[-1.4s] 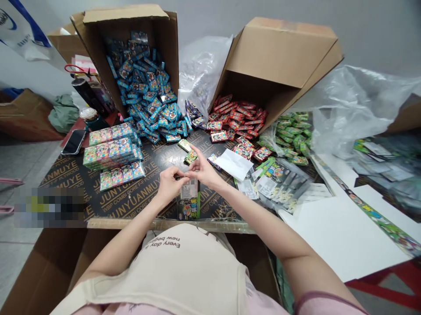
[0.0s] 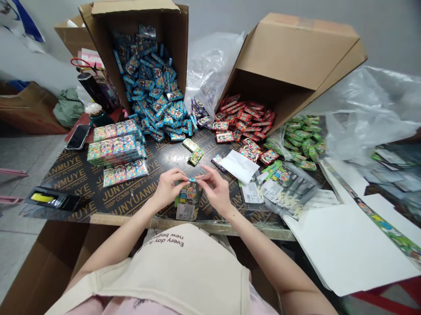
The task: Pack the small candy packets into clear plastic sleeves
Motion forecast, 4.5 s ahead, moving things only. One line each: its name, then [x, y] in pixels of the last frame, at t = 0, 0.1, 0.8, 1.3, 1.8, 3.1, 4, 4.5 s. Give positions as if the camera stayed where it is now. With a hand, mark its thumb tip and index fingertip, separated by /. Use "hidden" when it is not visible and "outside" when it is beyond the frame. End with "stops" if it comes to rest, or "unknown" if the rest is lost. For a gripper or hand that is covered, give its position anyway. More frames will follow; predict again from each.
clear printed candy sleeve: [188, 199] [188, 201] [188, 201] [187, 201] [125, 173] [121, 170] stops
white paper slip: [239, 165] [239, 165] [239, 165] [239, 165] [239, 165] [208, 184] [206, 198] [220, 196]
left hand: [190, 181]/[190, 183] [189, 183]/[190, 185] [183, 183]/[185, 184] [190, 183]/[183, 182] [142, 179]/[144, 169] [197, 176]/[190, 164] [196, 184]/[189, 188] [210, 183]/[206, 185]
right hand: [198, 180]/[199, 166] [200, 182]/[198, 170] [184, 180]/[190, 179] [185, 177]/[191, 177] [202, 165]/[205, 155] [216, 183]/[216, 169] [241, 184]/[245, 177] [248, 187]/[265, 178]

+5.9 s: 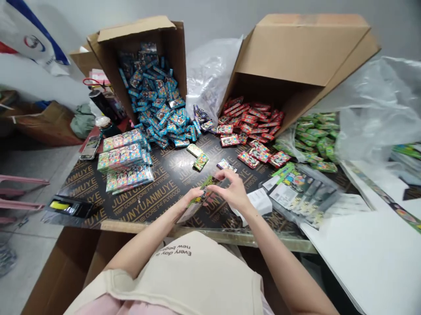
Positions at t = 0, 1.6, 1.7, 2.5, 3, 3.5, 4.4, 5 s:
white paper slip: [257, 204] [257, 204] [257, 204] [257, 204] [257, 204] [257, 204] [250, 207] [243, 190]
clear printed candy sleeve: [199, 198] [184, 199] [182, 199] [173, 209] [171, 209] [205, 209] [179, 184] [187, 198]
left hand: [204, 191]/[214, 191] [186, 178]/[197, 181] [184, 176]/[200, 181] [196, 190]/[197, 186] [188, 197]/[194, 199] [199, 194]/[197, 196] [156, 176]/[152, 174] [185, 212]/[187, 187]
right hand: [206, 184]/[214, 179] [200, 186]/[202, 185] unknown

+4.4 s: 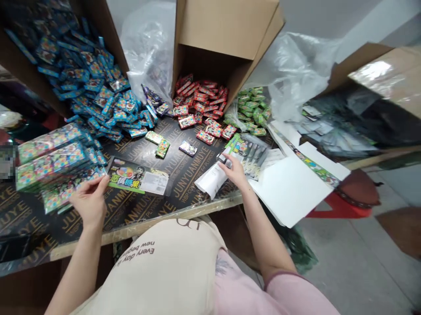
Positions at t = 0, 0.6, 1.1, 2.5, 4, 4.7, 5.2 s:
white paper slip: [212, 179] [205, 166] stops
clear printed candy sleeve: [138, 179] [150, 190] [149, 188] [130, 187] [130, 187] [144, 183] [147, 179]
green candy packet: [162, 149] [162, 149] [161, 148] [179, 194] [184, 131] stops
blue candy packet: hidden hidden hidden hidden [167, 167] [174, 175] hidden
left hand: [110, 177]/[105, 176] [156, 203]/[153, 178] [164, 183]/[157, 168] [146, 169]/[140, 150] [164, 166]/[164, 159] [157, 192]/[155, 163] [159, 186]/[150, 156]
right hand: [217, 163]/[219, 154] [212, 155]/[219, 141] [159, 157]/[157, 136] [176, 193]/[171, 184] [170, 178]/[172, 151] [176, 186]/[172, 164] [170, 181]/[168, 162]

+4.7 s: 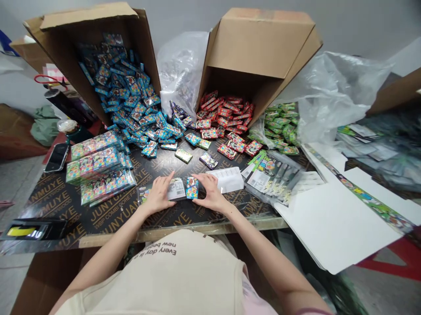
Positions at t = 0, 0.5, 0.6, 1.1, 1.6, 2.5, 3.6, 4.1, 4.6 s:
clear printed candy sleeve: [164, 191] [168, 188] [167, 187] [173, 199] [172, 194] [165, 201] [171, 189] [176, 193] [165, 196]
purple candy packet: [209, 160] [209, 160] [209, 160] [209, 160] [203, 157] [186, 188] hidden hidden hidden
red candy packet: [227, 151] [227, 151] [227, 151] [227, 151] [227, 151] [227, 151] [227, 151] [206, 161] [192, 182]
left hand: [174, 201]/[176, 172] [177, 196]/[172, 165] [178, 198]/[174, 169] [183, 209]/[185, 182] [190, 189]/[184, 171] [183, 185]/[181, 186] [181, 196]/[175, 169] [185, 185]/[181, 175] [189, 182]/[188, 183]
right hand: [194, 198]/[191, 176] [188, 192]/[188, 173] [196, 180]/[196, 166] [184, 162]/[187, 147] [206, 167]/[204, 149] [187, 203]/[185, 174] [197, 184]/[196, 166] [216, 167]/[213, 152] [195, 193]/[195, 167]

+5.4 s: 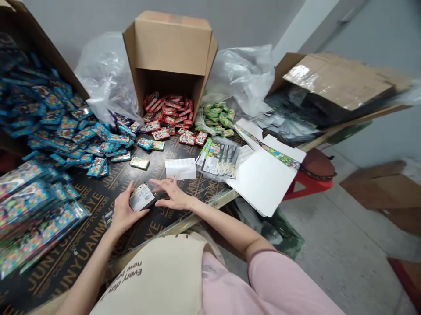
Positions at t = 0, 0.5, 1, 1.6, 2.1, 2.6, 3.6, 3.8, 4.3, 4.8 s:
clear printed candy sleeve: [132, 204] [134, 207] [135, 212] [125, 218] [125, 218] [120, 219] [127, 215] [125, 212] [122, 210] [146, 205]
green candy packet: hidden hidden hidden [157, 188] [159, 200] [148, 195] [146, 203] [144, 197] [145, 197] hidden
left hand: [146, 206]/[132, 181] [150, 206]/[144, 189] [147, 212]/[145, 194] [149, 186]/[149, 185] [160, 211]/[155, 200] [148, 209]/[142, 192] [143, 222]/[125, 191] [141, 217]/[119, 189] [137, 213]/[126, 196] [143, 193]/[130, 182]
right hand: [154, 205]/[149, 180] [223, 131]/[221, 123] [222, 128]/[222, 124] [165, 188]/[162, 184] [161, 189]/[161, 188] [149, 198]/[144, 180] [151, 219]/[141, 186] [149, 212]/[147, 182] [155, 207]/[150, 187] [149, 195]/[156, 173]

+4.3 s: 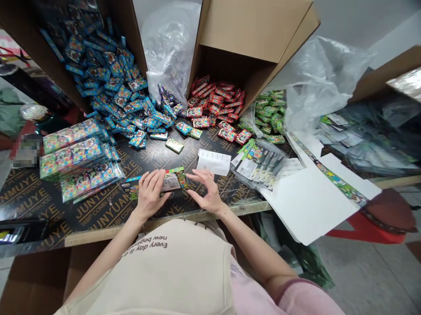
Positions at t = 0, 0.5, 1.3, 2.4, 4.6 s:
clear printed candy sleeve: [157, 183] [179, 186] [180, 192] [170, 183] [206, 222]
green candy packet: [181, 179] hidden hidden hidden [199, 245]
left hand: [168, 190]/[166, 172] [180, 174]/[167, 161] [172, 169]/[171, 168] [160, 165]/[157, 163] [177, 253]/[195, 260]
right hand: [188, 191]/[190, 171] [187, 178]/[195, 159] [186, 166]/[187, 165] [194, 176]/[188, 167] [213, 168]/[207, 168]

